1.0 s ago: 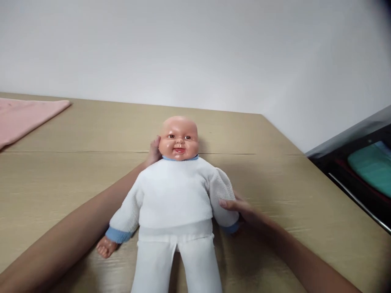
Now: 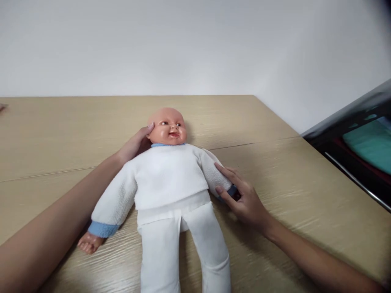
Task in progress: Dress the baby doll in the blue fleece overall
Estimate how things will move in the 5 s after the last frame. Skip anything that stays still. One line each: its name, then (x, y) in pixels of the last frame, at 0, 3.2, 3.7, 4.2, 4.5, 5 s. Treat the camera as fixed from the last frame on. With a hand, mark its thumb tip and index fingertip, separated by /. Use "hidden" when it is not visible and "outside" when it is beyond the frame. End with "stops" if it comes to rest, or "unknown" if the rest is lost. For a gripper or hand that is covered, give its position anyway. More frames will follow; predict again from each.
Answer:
baby doll in white top: (173, 198) (141, 290) stops

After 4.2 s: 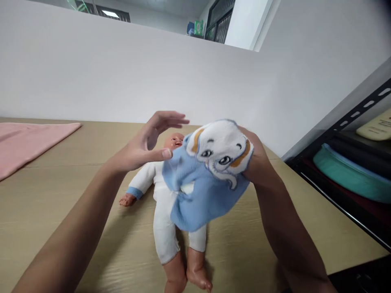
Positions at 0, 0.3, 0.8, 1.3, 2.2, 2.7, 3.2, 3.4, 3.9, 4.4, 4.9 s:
blue fleece overall: (205, 177) (197, 172) (190, 171) (189, 167) (183, 163) (179, 179) (181, 170) (183, 171) (192, 212) outside outside
left hand: (176, 162)/(183, 119) (188, 172)/(192, 148) (186, 147)/(173, 145) (176, 179)/(184, 166) (163, 160)/(166, 167) unknown
right hand: (213, 148)/(207, 135) (206, 148)/(198, 138) (205, 177)/(193, 162) (198, 153)/(196, 148) (190, 161)/(182, 153) (189, 178)/(175, 166) (188, 151)/(176, 155) (190, 192)/(172, 167) (191, 200)/(192, 202) outside (185, 282)/(191, 275)

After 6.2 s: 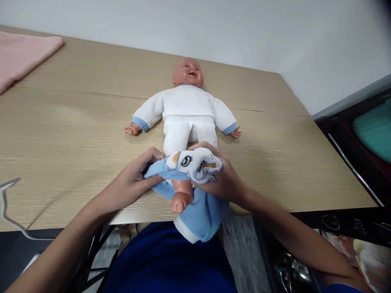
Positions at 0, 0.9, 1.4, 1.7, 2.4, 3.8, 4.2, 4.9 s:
blue fleece overall: (195, 189) (192, 186) (214, 180) (219, 175) (211, 169) (208, 176) (208, 185) (209, 185)
left hand: (168, 171)/(164, 167) (166, 164)/(162, 148) (218, 171)/(209, 167) (228, 159)/(224, 157) (216, 158)/(218, 158) (214, 167)/(209, 155) (213, 177)/(222, 154) (202, 182)/(228, 152)
right hand: (190, 175)/(189, 161) (214, 173)/(203, 166) (226, 180)/(220, 174) (239, 154)/(224, 150) (227, 155)/(214, 153) (224, 172)/(218, 157) (223, 190)/(215, 176) (224, 192)/(218, 169)

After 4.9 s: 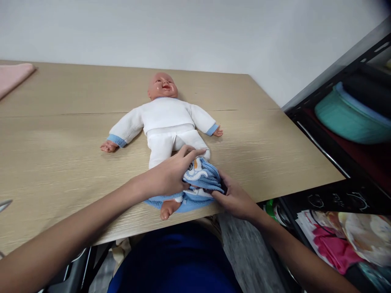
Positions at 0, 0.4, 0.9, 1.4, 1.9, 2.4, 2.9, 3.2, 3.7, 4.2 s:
blue fleece overall: (194, 186) (186, 179) (178, 171) (176, 169) (177, 167) (173, 151) (170, 144) (168, 143) (170, 134) (167, 136)
left hand: (187, 184)/(206, 152) (189, 179)/(202, 152) (193, 172)/(190, 161) (195, 165)/(187, 156) (153, 182)/(156, 172) (149, 134)/(145, 140) (145, 120)/(140, 127) (151, 119)/(148, 126) (156, 111)/(148, 114) (146, 118)/(147, 117)
right hand: (208, 190)/(201, 170) (201, 187)/(202, 172) (205, 164)/(202, 155) (202, 164)/(194, 151) (193, 142)/(193, 145) (182, 125)/(186, 127) (191, 115)/(188, 122) (185, 128)/(186, 130) (185, 109)/(191, 115) (191, 125)/(191, 125)

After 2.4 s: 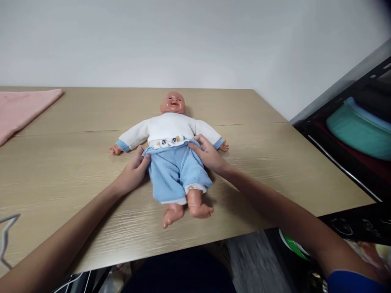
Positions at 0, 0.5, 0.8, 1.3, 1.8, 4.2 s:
blue fleece overall: (177, 168) (175, 162) (173, 161) (175, 152) (172, 153) (175, 156)
left hand: (155, 152)/(151, 157) (152, 139)/(147, 145) (157, 137)/(154, 143) (162, 130)/(155, 133) (153, 136)/(154, 135) (148, 131)/(153, 136)
right hand: (187, 144)/(190, 144) (196, 134)/(192, 139) (190, 146)/(191, 147) (190, 128)/(196, 133) (195, 141)/(195, 141) (207, 141)/(203, 140)

